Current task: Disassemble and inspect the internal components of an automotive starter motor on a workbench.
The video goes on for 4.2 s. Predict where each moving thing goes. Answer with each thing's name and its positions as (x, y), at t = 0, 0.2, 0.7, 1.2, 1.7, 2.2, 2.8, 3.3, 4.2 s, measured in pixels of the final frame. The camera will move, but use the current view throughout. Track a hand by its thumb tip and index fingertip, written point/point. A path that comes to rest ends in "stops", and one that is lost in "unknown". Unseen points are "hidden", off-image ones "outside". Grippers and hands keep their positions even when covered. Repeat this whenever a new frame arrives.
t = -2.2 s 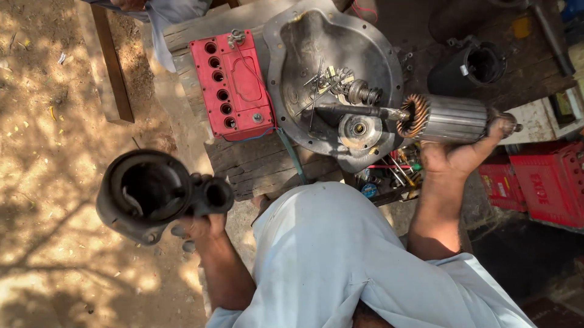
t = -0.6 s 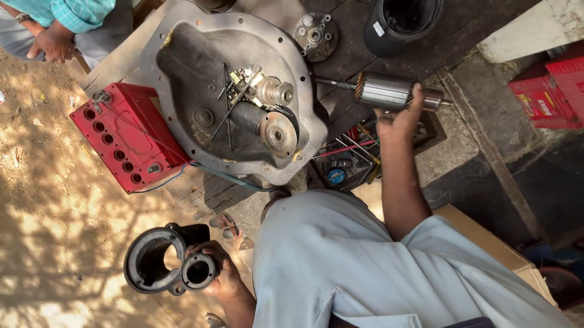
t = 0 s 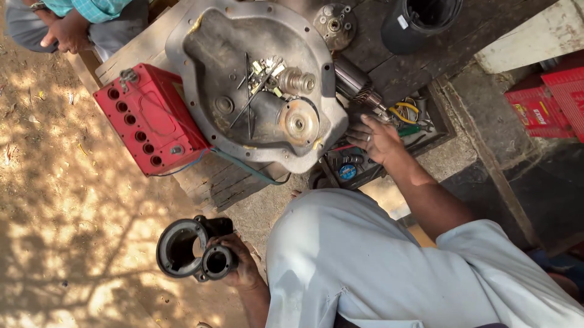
black starter drive-end housing: (192, 248) (200, 225) (254, 172) (321, 95) outside outside outside stops
left hand: (199, 229)/(221, 204) (208, 224)/(230, 202) (238, 185)/(271, 170) (279, 135)/(314, 125) (305, 91)/(336, 83) (326, 25)/(368, 17) (391, 108)/(401, 106) (288, 198)/(280, 185) (289, 196)/(274, 182)
right hand: (365, 116)/(358, 115) (385, 121)/(381, 116) (385, 151)/(395, 118) outside outside (468, 61)/(458, 23) (423, 83)/(460, 30) (386, 161)/(401, 135) (393, 100)/(401, 90)

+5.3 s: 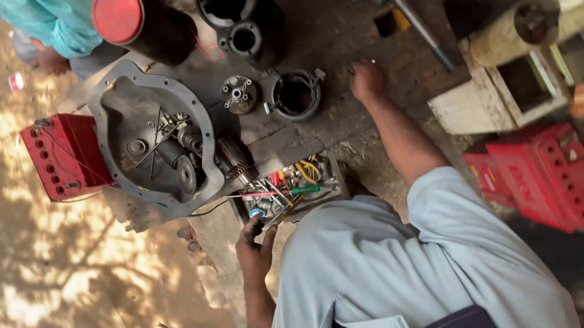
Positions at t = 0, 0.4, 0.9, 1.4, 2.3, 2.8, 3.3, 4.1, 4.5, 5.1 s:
metal brush holder plate: (173, 125) (173, 125) (173, 125) (173, 125) (173, 125) (90, 114) (49, 161) (98, 250) (96, 254) (100, 251)
left hand: (274, 229)/(260, 217) (275, 238)/(259, 229) (270, 237)/(258, 229) (255, 214)/(244, 211) (202, 72)/(196, 70) (182, 91)/(168, 74) (139, 112)/(151, 110) (173, 200)/(184, 187) (182, 207)/(183, 191) (183, 207)/(189, 188)
right hand: (355, 77)/(357, 70) (348, 101)/(352, 94) (298, 148)/(295, 138) (367, 177)/(365, 168) (379, 195)/(385, 186) (335, 192)/(343, 179) (264, 173)/(268, 157) (196, 185)/(194, 173) (189, 201)/(190, 177) (187, 205)/(191, 178)

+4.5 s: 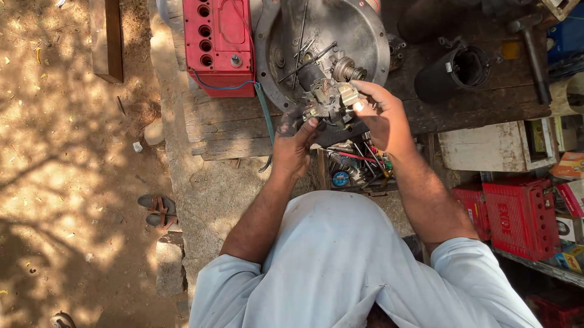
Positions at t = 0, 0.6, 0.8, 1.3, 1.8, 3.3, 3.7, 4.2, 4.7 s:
metal brush holder plate: (332, 102) (327, 104) (329, 109) (321, 112) (320, 112) (312, 122) (311, 120) (303, 118) (288, 119)
left hand: (314, 122)/(305, 111) (309, 124)/(305, 112) (304, 123)/(305, 112) (315, 131)/(307, 112) (318, 132)/(304, 116) (289, 97)/(296, 96) (287, 97)/(298, 98) (276, 102)/(278, 106) (268, 125)/(262, 110)
right hand: (357, 104)/(350, 86) (350, 110)/(349, 89) (351, 110)/(346, 91) (330, 119)/(331, 86) (333, 119)/(331, 86) (336, 121)/(322, 108) (330, 119)/(319, 108) (323, 119)/(312, 109) (314, 133)/(306, 106)

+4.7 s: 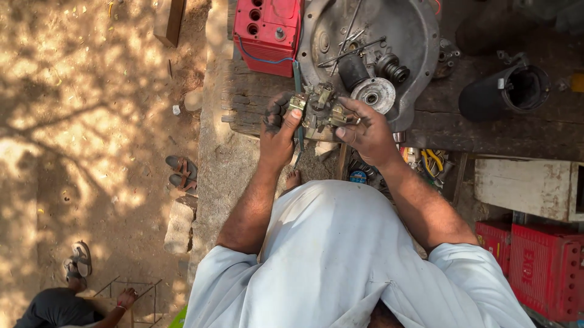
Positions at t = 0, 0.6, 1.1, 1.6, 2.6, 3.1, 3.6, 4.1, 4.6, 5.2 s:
metal brush holder plate: (319, 108) (317, 129) (321, 132) (324, 141) (322, 143) (318, 136) (318, 136) (321, 129) stops
left hand: (296, 112)/(294, 96) (312, 140)/(293, 121) (314, 141)/(297, 127) (306, 146)/(295, 134) (296, 145)/(289, 136) (295, 140)/(287, 130) (296, 143)/(284, 129) (303, 137)/(289, 124) (312, 144)/(292, 141) (309, 145)/(289, 127)
right hand: (340, 131)/(338, 102) (335, 152)/(341, 123) (337, 155)/(345, 127) (339, 151)/(340, 157) (341, 155)/(359, 139) (340, 153)/(361, 133) (341, 154)/(362, 132) (341, 154)/(368, 126) (342, 142)/(353, 120) (342, 141)/(348, 123)

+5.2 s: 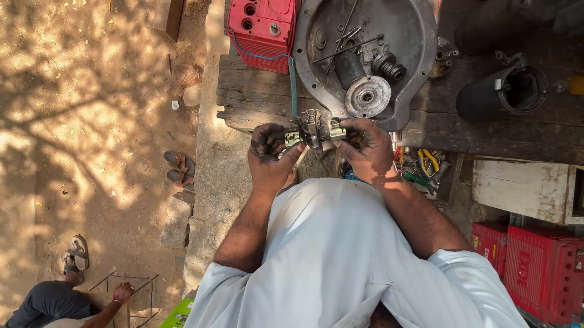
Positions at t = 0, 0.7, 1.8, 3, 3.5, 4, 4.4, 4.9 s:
metal brush holder plate: (314, 131) (320, 129) (316, 131) (323, 140) (325, 140) (325, 140) (330, 144) (332, 152)
left hand: (302, 148)/(282, 129) (309, 148)/(295, 129) (290, 125)/(292, 122) (306, 168)/(294, 142) (310, 166)/(295, 142) (310, 166)/(296, 141) (316, 173)/(309, 162) (319, 176)/(320, 178)
right hand: (335, 144)/(341, 126) (343, 137)/(347, 119) (343, 138)/(346, 124) (342, 147)/(354, 124) (342, 149)/(355, 127) (342, 149)/(357, 127) (346, 149)/(365, 126) (347, 147)/(363, 132)

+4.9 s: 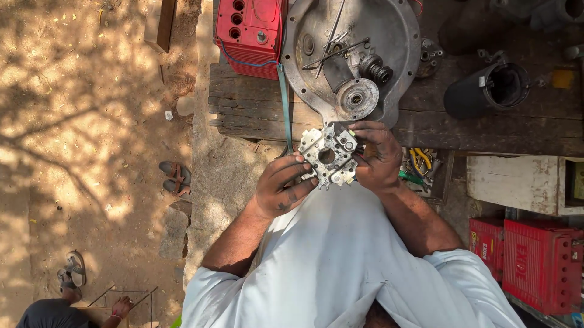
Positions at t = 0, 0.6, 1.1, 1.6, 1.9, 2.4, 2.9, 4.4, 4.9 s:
metal brush holder plate: (328, 156) (328, 157) (331, 152) (329, 137) (324, 134) (328, 137) (330, 139) stops
left hand: (316, 180)/(317, 181) (318, 185)/(320, 184) (317, 178)/(319, 177) (307, 154)/(300, 150) (307, 152)/(292, 129) (310, 152)/(299, 132) (311, 153)/(301, 133) (321, 156)/(307, 139) (330, 161)/(316, 144)
right hand: (342, 151)/(357, 135) (346, 151)/(358, 137) (347, 148)/(361, 135) (352, 141)/(359, 134) (350, 138)/(354, 130) (350, 140)/(354, 132) (351, 138)/(355, 132) (358, 138)/(354, 120) (357, 134)/(349, 116)

